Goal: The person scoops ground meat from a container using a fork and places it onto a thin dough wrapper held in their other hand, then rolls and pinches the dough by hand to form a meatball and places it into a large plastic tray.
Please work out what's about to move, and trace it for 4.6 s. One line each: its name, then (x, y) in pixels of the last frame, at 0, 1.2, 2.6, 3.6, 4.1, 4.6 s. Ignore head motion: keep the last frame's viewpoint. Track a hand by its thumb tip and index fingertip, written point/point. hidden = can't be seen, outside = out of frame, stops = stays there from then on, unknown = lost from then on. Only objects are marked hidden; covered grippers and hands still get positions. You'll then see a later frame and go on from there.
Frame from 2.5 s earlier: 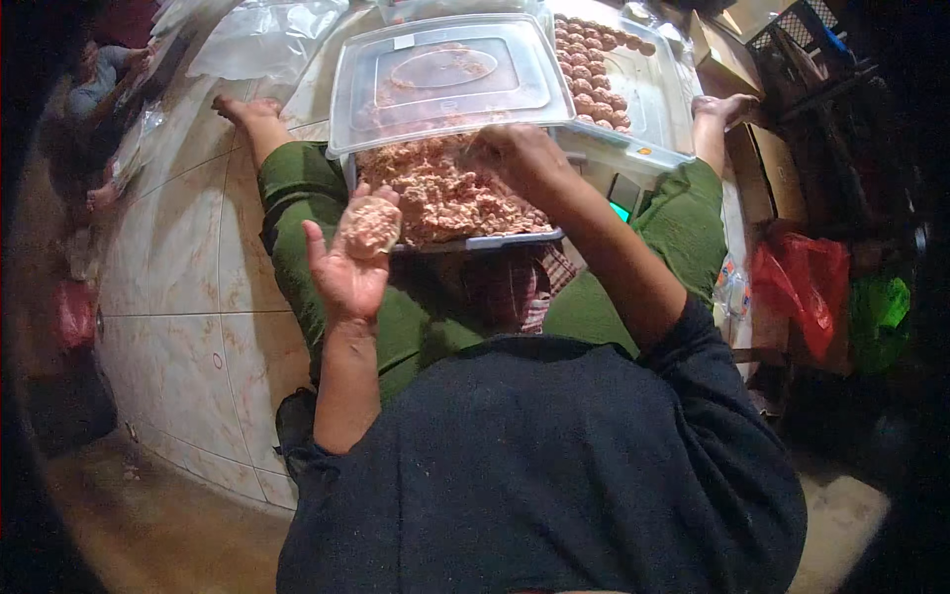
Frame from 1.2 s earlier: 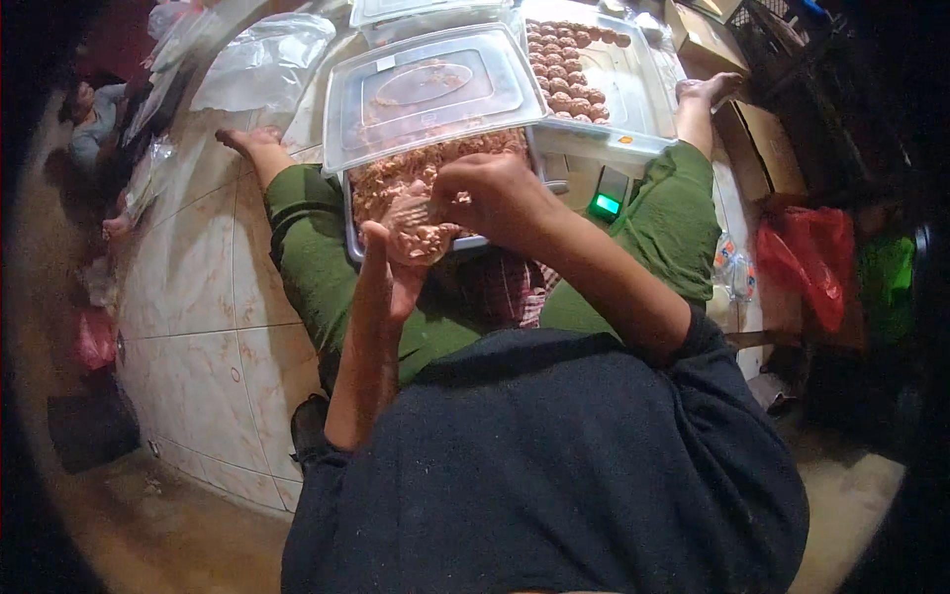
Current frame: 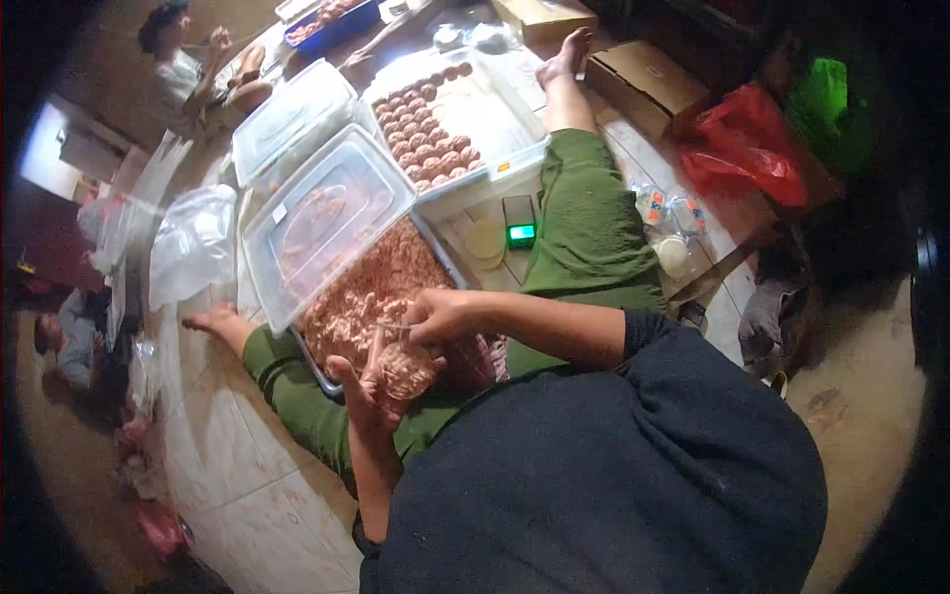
metal fork: (401, 330) (411, 299) (366, 338) (369, 364) (356, 366) (385, 346)
meat-filled dough wrapper: (407, 368) (352, 346) (330, 363) (328, 383) (354, 373) (359, 363)
left hand: (320, 363)/(388, 324) (394, 339)/(323, 294) (370, 344)/(283, 329) (381, 359)/(278, 342) (377, 350)/(357, 357) (379, 348)/(370, 339)
right hand: (415, 346)/(416, 354) (411, 314)/(415, 317) (377, 358)/(369, 352) (384, 367)/(378, 359) (369, 359)/(362, 347) (402, 341)/(390, 329)

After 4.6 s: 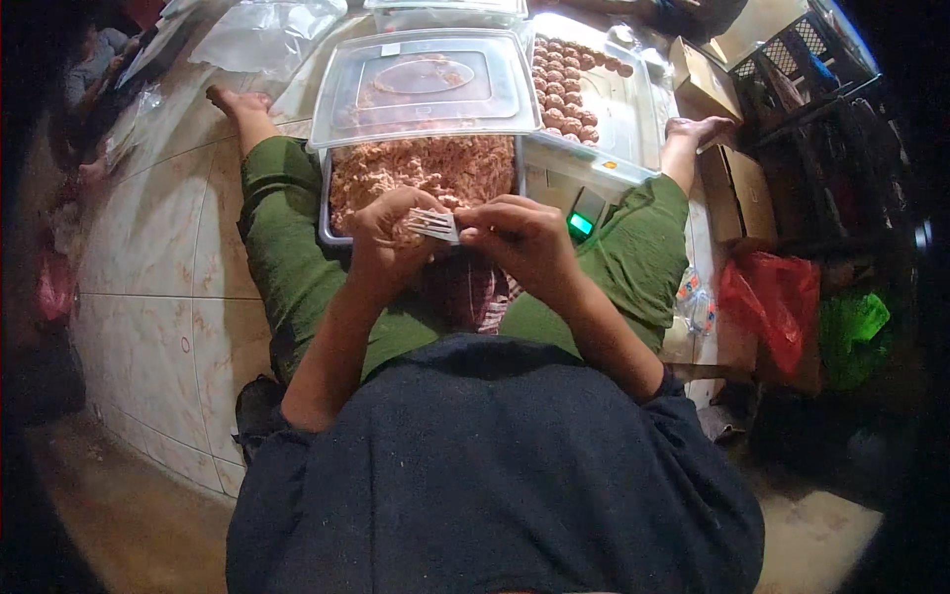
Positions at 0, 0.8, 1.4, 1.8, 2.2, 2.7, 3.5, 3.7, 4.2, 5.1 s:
metal fork: (450, 229) (441, 237) (476, 210) (489, 206) (442, 236) (454, 223) (466, 171) (482, 159) (447, 202) (455, 219)
meat-filled dough wrapper: (411, 227) (410, 227) (401, 223) (408, 216) (414, 234) (413, 234) (371, 225) (378, 218) (387, 224) (398, 220)
left hand: (447, 227)/(438, 213) (451, 235)/(435, 222) (445, 227)/(432, 201) (456, 246)/(414, 179) (440, 223)/(438, 199) (443, 237)/(426, 226) (417, 235)/(403, 196) (419, 222)/(386, 169) (416, 223)/(406, 213) (435, 224)/(373, 150)
right hand: (471, 237)/(467, 218) (470, 238)/(459, 218) (498, 215)/(487, 200) (507, 213)/(496, 198) (468, 247)/(457, 228) (476, 233)/(466, 219) (477, 169)/(478, 163) (480, 168)/(478, 159) (464, 213)/(465, 196) (466, 222)/(462, 219)

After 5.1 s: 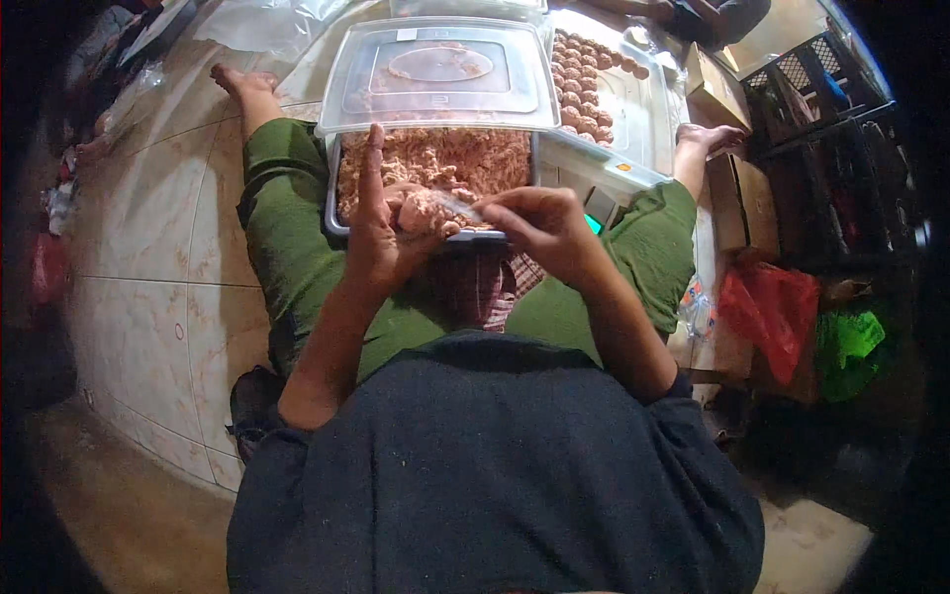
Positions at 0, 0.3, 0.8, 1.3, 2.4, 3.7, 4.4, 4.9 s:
metal fork: (472, 214) (441, 226) (452, 214) (446, 224) (479, 172) stops
meat-filled dough wrapper: (417, 212) (413, 218) (399, 214) (405, 214) (463, 213) (602, 84) (609, 71) (608, 71)
left hand: (456, 219)/(393, 137) (437, 227)/(429, 214) (441, 215)/(395, 150) (442, 219)/(429, 204) (476, 251)/(446, 169) (225, 166)/(219, 167) stops
right hand: (488, 219)/(482, 215) (463, 236)/(460, 217) (475, 217)/(468, 207) (466, 230)/(459, 219) (456, 226)/(457, 161) (591, 82)/(618, 65) (603, 73)/(614, 61) (606, 73)/(609, 58)

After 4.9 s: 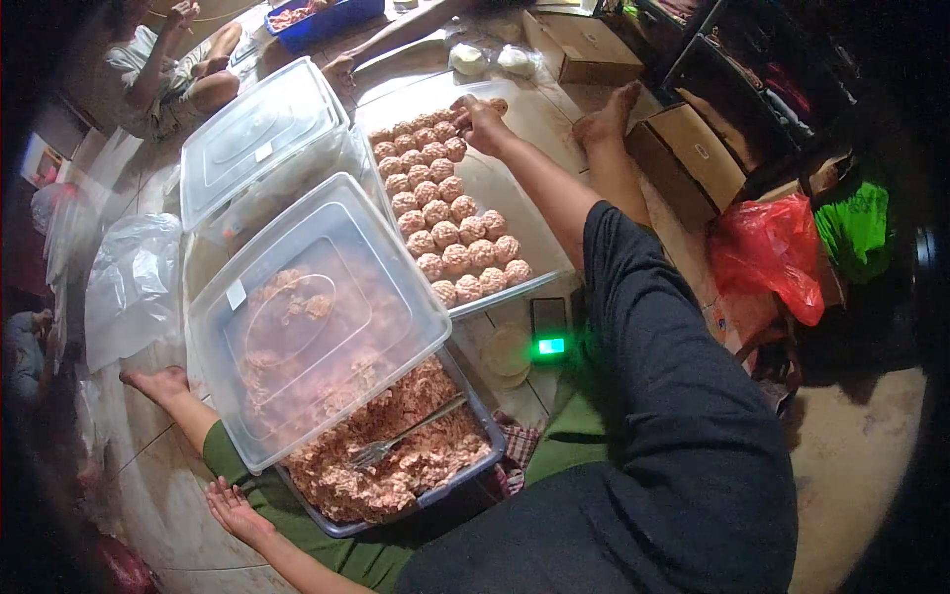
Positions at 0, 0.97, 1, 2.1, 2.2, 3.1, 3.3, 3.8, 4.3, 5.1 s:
metal fork: (408, 432) (408, 432) (408, 432) (408, 432) (408, 432) (382, 411) (402, 424) (428, 451) (335, 427) (443, 381)
meat-filled dough wrapper: (462, 125) (467, 128) (467, 127) (457, 154) stops
round dough wrapper: hidden hidden hidden hidden hidden (346, 519) (319, 515) (319, 502) (341, 506) (303, 540)
left hand: (207, 496)/(209, 486) (209, 497)/(209, 482) (209, 496)/(209, 482) (363, 512)/(348, 502) (358, 515)/(343, 507) (355, 521)/(344, 513) (317, 515)/(298, 504) (308, 507)/(296, 486) (310, 513)/(313, 483) (270, 545)/(271, 514)
right hand: (461, 131)/(453, 112) (465, 136)/(461, 129) (466, 137)/(461, 130) (506, 317)/(501, 311) (506, 314)/(500, 308) (406, 409)/(385, 400) (424, 423)/(415, 415) (429, 456)/(438, 445) (356, 438)/(351, 414) (487, 374)/(467, 379)

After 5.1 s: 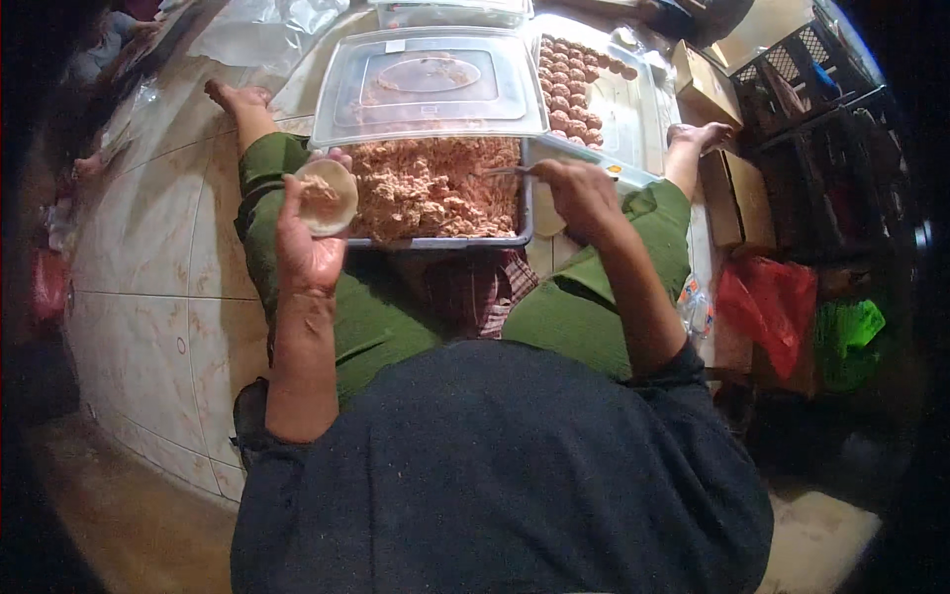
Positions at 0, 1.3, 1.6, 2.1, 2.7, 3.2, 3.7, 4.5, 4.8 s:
metal fork: (517, 169) (482, 188) (469, 197) (485, 207) (449, 218) (450, 222) (514, 169) (453, 180) (441, 213)
round dough wrapper: (322, 198) (298, 173) (435, 202) (427, 201) (421, 214) (396, 204) (344, 194) (393, 198) (404, 208)
left hand: (292, 178)/(321, 155) (258, 167)/(287, 146) (366, 174)/(434, 167) (403, 184)/(423, 167) (427, 197)/(419, 172) (351, 182)/(399, 165) (294, 189)/(344, 162) (340, 182)/(388, 163) (397, 187)/(410, 167)
right hand: (552, 180)/(534, 178) (479, 187)/(486, 188) (480, 203)/(478, 192) (507, 218)/(502, 207) (470, 234)/(467, 221) (474, 228)/(468, 219) (525, 174)/(523, 169) (467, 181)/(468, 172) (456, 214)/(459, 204)

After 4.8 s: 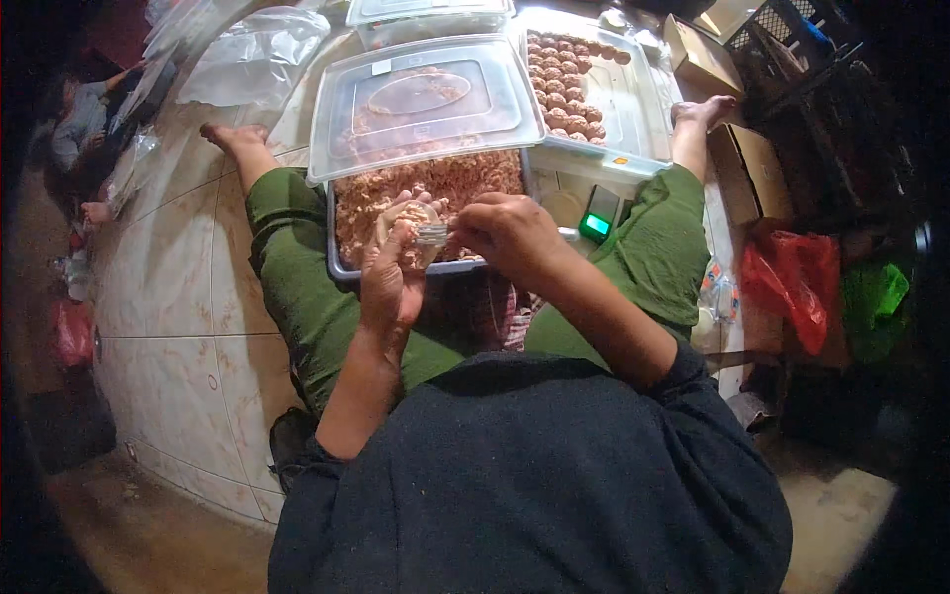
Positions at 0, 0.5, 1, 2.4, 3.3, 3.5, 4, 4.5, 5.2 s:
metal fork: (444, 235) (450, 209) (520, 234) (470, 223) (453, 240) (471, 236) (456, 249) (484, 251) (516, 221)
round dough wrapper: (407, 235) (387, 232) (379, 224) (413, 232) (418, 229) (406, 232) (434, 231) (465, 277) (457, 238)
left hand: (396, 216)/(408, 192) (341, 217)/(389, 197) (361, 237)/(379, 203) (350, 214)/(411, 194) (350, 211)/(418, 188) (326, 217)/(406, 192) (346, 213)/(437, 193) (416, 236)/(453, 221) (495, 252)/(454, 166)
right hand: (458, 234)/(461, 223) (463, 211)/(469, 204) (531, 240)/(536, 242) (489, 225)/(489, 223) (468, 250)/(472, 242) (483, 241)/(487, 238) (471, 251)/(476, 243) (488, 265)/(482, 262) (527, 231)/(497, 212)

